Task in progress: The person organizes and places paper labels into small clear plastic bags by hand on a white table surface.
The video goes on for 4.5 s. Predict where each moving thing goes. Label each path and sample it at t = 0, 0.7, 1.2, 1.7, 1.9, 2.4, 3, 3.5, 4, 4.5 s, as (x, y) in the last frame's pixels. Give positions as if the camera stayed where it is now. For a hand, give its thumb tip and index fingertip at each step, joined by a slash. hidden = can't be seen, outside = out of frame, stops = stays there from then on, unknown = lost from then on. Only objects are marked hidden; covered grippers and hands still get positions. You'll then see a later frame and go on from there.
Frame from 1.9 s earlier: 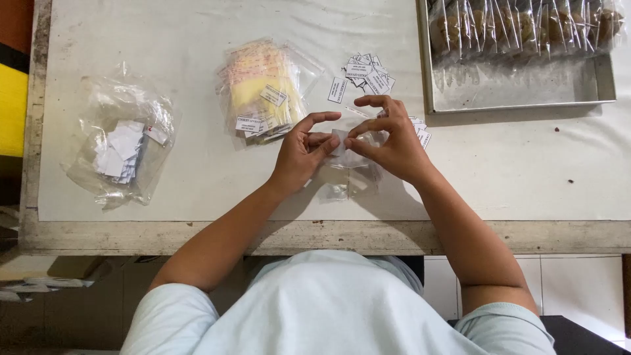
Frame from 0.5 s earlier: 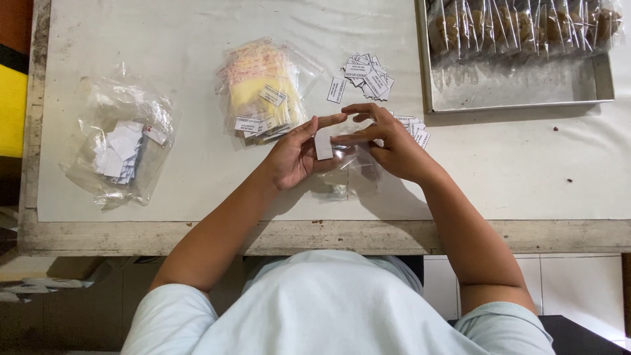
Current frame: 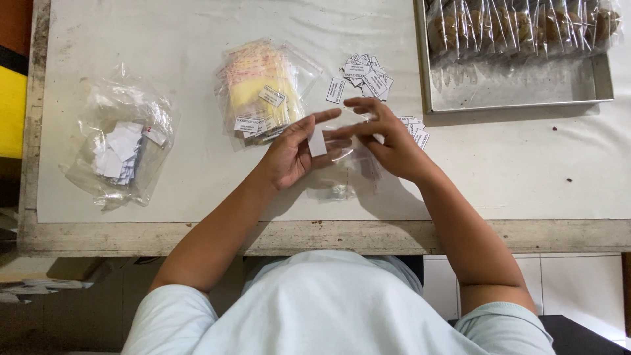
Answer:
small clear plastic bag: (337, 148) (260, 85) (258, 92) stops
white printed paper label: (317, 143) (281, 129) (254, 119) stops
small clear plastic bag: hidden (346, 169) (346, 169) (347, 166) (348, 165) (346, 148) (343, 143) (345, 153) (343, 148) (346, 147)
white printed paper label: hidden hidden (382, 103) (393, 85) (398, 84) (398, 92) (369, 119) (344, 135) (345, 134) (352, 137)
left hand: (312, 116)/(338, 111) (288, 113)/(286, 98) (335, 169)/(334, 137) (332, 156)/(333, 142) (332, 149)/(334, 137) (329, 132)/(331, 124) (332, 137)/(319, 114) (338, 147)/(331, 120) (333, 141)/(324, 115) (333, 142)/(322, 114)
right hand: (363, 135)/(335, 134) (390, 106)/(371, 97) (387, 105)/(379, 95) (401, 89)/(397, 75) (409, 85)/(404, 70) (402, 88)/(397, 79) (369, 114)/(379, 112) (353, 132)/(352, 134) (358, 136)/(350, 129) (362, 131)/(356, 122)

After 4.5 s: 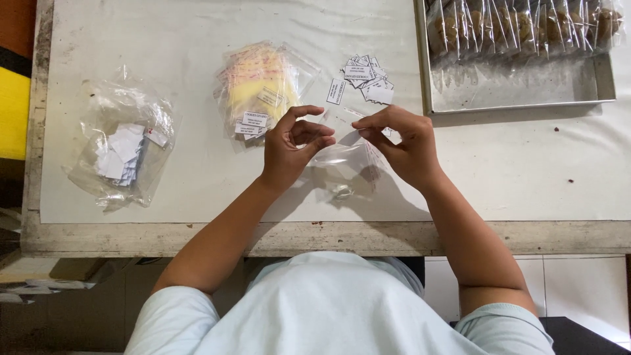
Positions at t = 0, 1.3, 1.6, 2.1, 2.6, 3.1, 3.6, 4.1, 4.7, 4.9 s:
small clear plastic bag: (345, 146) (344, 150) (343, 155) (341, 153) (343, 146) (340, 144) (337, 144) (246, 84) (255, 93) (255, 93)
white printed paper label: (351, 136) (349, 115) (344, 135) (337, 141) (329, 131) (324, 134) (317, 136) (248, 100) (251, 123) (251, 123)
left hand: (333, 141)/(322, 113) (329, 133)/(320, 105) (324, 128)/(324, 109) (335, 142)/(332, 116) (327, 132)/(326, 106) (336, 157)/(335, 100) (338, 160)/(337, 103) (246, 114)/(250, 62) (344, 168)/(333, 135) (339, 167)/(333, 139)
right hand: (361, 130)/(355, 121) (361, 115)/(372, 103) (353, 130)/(356, 120) (343, 134)/(348, 128) (361, 135)/(345, 127) (366, 143)/(335, 138) (364, 142)/(331, 140) (395, 100)/(385, 83) (387, 105)/(383, 93) (388, 101)/(386, 95)

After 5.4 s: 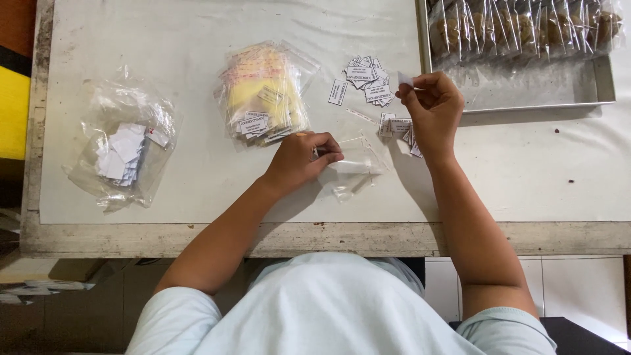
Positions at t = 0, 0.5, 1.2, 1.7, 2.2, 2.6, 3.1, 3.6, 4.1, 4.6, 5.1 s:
small clear plastic bag: (352, 160) (350, 138) (349, 136) (348, 142) (346, 145) (344, 151) (347, 154) (345, 155) (343, 152) (345, 147) (345, 146)
white printed paper label: (405, 80) (396, 97) (392, 100) (365, 121) (358, 117) (344, 139) (358, 120) (342, 128) (337, 134) (331, 131) (331, 130)
left hand: (339, 156)/(338, 155) (331, 138)/(328, 123) (334, 140)/(325, 121) (337, 142)/(327, 123) (337, 141)/(332, 124) (339, 148)/(339, 129) (332, 138)/(326, 107) (330, 136)/(326, 109) (336, 142)/(336, 119) (330, 135)/(331, 112) (331, 138)/(333, 115)
right hand: (400, 86)/(409, 85) (405, 92)/(401, 99) (390, 100)/(400, 107) (366, 124)/(367, 117) (369, 117)/(368, 116) (354, 142)/(354, 135) (362, 124)/(370, 114) (349, 131)/(351, 125) (347, 134)/(349, 128) (346, 139)/(343, 132) (344, 141)/(343, 130)

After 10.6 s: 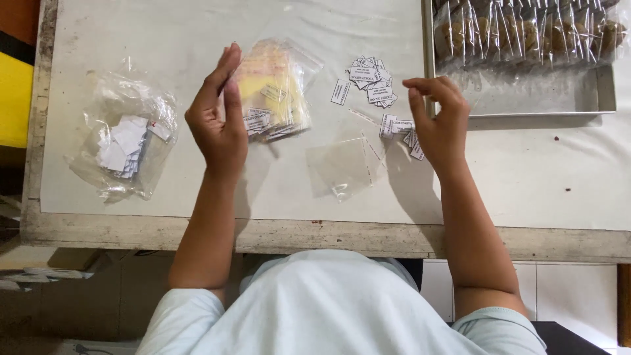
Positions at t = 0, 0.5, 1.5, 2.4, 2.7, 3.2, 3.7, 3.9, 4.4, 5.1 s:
small clear plastic bag: (340, 168) (340, 168) (351, 143) (327, 131) (337, 135) (351, 141) (351, 136) (351, 137) (354, 140) (341, 155)
white printed paper label: hidden hidden (399, 94) (404, 84) (415, 83) (386, 98) (367, 122) (359, 119) (364, 122) (360, 140)
left hand: (230, 81)/(238, 56) (259, 121)/(277, 97) (341, 143)/(332, 127) (329, 147)/(314, 108) (143, 253)/(119, 204) (345, 133)/(325, 101) (342, 140)/(323, 105) (343, 142)/(324, 107) (345, 145)/(329, 110) (330, 137)/(323, 135)
right hand: (413, 89)/(405, 84) (383, 101)/(379, 90) (392, 95)/(395, 83) (408, 87)/(418, 77) (417, 85)/(427, 76) (384, 103)/(397, 94) (369, 120)/(368, 118) (364, 120)/(367, 117) (364, 125)/(372, 118) (367, 141)/(366, 153)

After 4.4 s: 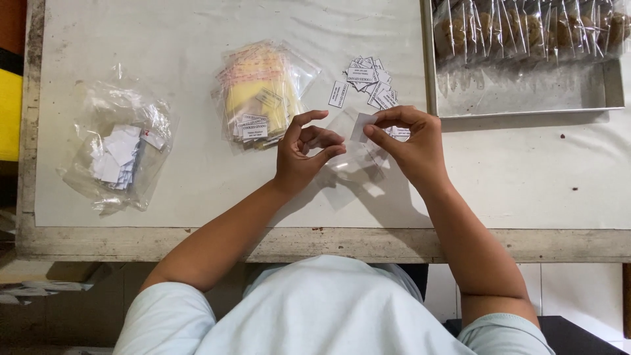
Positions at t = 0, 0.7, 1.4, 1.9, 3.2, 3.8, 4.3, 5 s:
small clear plastic bag: (353, 146) (339, 163) (346, 151) (349, 150) (347, 155) (349, 148) (344, 143) (53, 118)
white printed paper label: (363, 127) (359, 148) (355, 130) (346, 146) (341, 141) (334, 133) (328, 136) (77, 158)
left hand: (343, 151)/(326, 115) (327, 144)/(320, 143) (341, 151)/(321, 113) (341, 156)/(328, 117) (343, 150)/(331, 114) (332, 135)/(331, 115) (341, 159)/(339, 108) (75, 149)/(18, 179)
right hand: (363, 131)/(371, 123) (366, 148)/(366, 161) (364, 127)/(364, 121) (353, 146)/(352, 141) (347, 138)/(350, 133) (355, 142)/(346, 134) (363, 142)/(342, 138) (457, 84)/(469, 63)

